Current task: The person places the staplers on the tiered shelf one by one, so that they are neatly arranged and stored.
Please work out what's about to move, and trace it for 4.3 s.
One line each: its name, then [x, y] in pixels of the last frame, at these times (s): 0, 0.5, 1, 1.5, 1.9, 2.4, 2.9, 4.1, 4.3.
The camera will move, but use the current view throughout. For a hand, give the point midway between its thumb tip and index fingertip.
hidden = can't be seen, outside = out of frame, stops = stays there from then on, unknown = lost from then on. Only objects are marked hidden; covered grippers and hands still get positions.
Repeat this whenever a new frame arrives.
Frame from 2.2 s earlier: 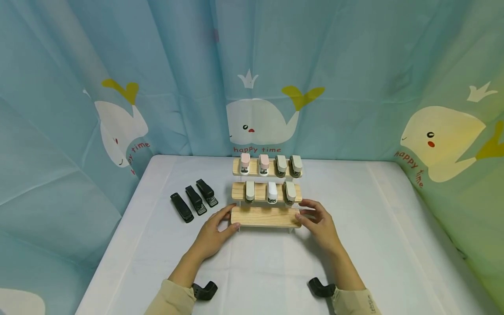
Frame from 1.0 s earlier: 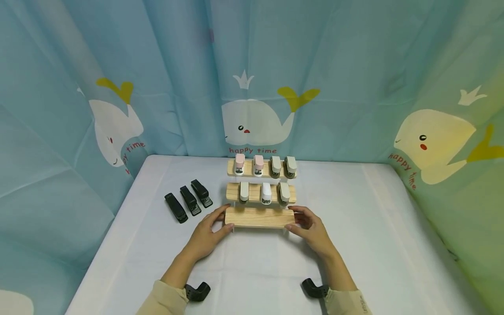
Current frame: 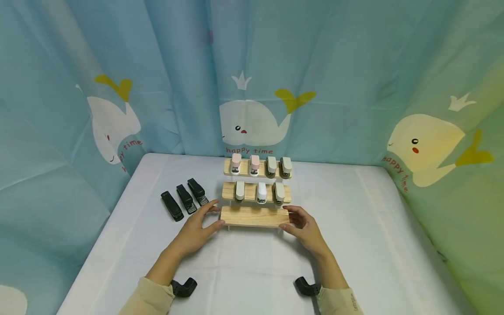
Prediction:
left hand: [232, 211] [222, 205] [209, 200] [197, 199] [189, 199] [184, 201] stops

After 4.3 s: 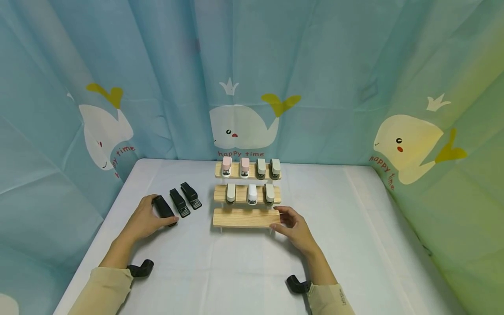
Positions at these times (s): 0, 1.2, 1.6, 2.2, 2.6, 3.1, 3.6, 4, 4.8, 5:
glossy black stapler: [164, 209] [169, 206] [176, 208] [189, 211] [198, 216] [207, 219] [217, 222] [225, 226] [241, 229] [244, 229]
left hand: [176, 206] [180, 203] [187, 205] [202, 208] [211, 213] [221, 217] [232, 221] [239, 224] [258, 229] [261, 229]

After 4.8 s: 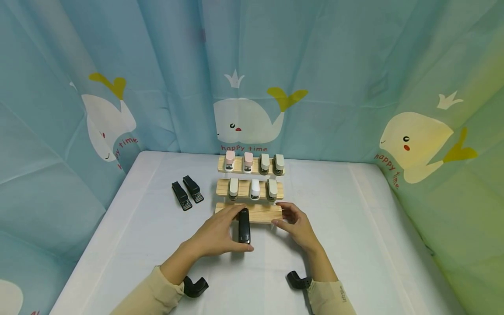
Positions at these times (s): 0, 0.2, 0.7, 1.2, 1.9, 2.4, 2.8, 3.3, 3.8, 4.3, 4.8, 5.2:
glossy black stapler: [244, 226] [247, 226] [251, 224] [255, 221] [260, 219] [262, 216] [266, 215] stops
left hand: [260, 226] [263, 225] [267, 222] [270, 220] [272, 219] [274, 217] [277, 215] [278, 214] [278, 214] [276, 217] [266, 225] [254, 226]

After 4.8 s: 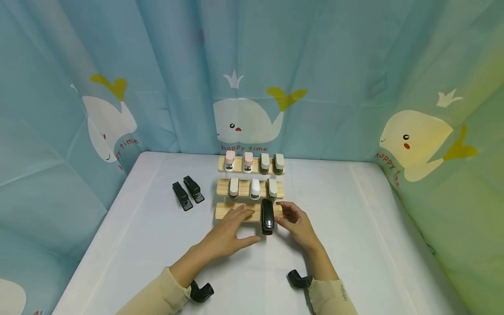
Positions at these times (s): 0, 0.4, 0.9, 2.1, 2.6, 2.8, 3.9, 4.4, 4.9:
left hand: [266, 225] [254, 225] [229, 214] [192, 193] [190, 192] stops

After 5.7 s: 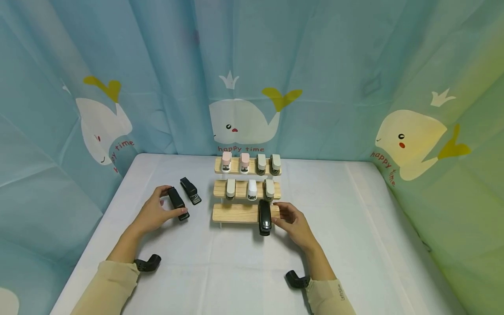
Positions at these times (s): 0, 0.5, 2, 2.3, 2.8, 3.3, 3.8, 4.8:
black stapler with metal anvil: [178, 203] [181, 204] [200, 212] [204, 215] [213, 217] [220, 221] [229, 224] [240, 222]
left hand: [188, 198] [191, 199] [211, 207] [216, 209] [225, 213] [233, 216] [242, 221] [253, 218]

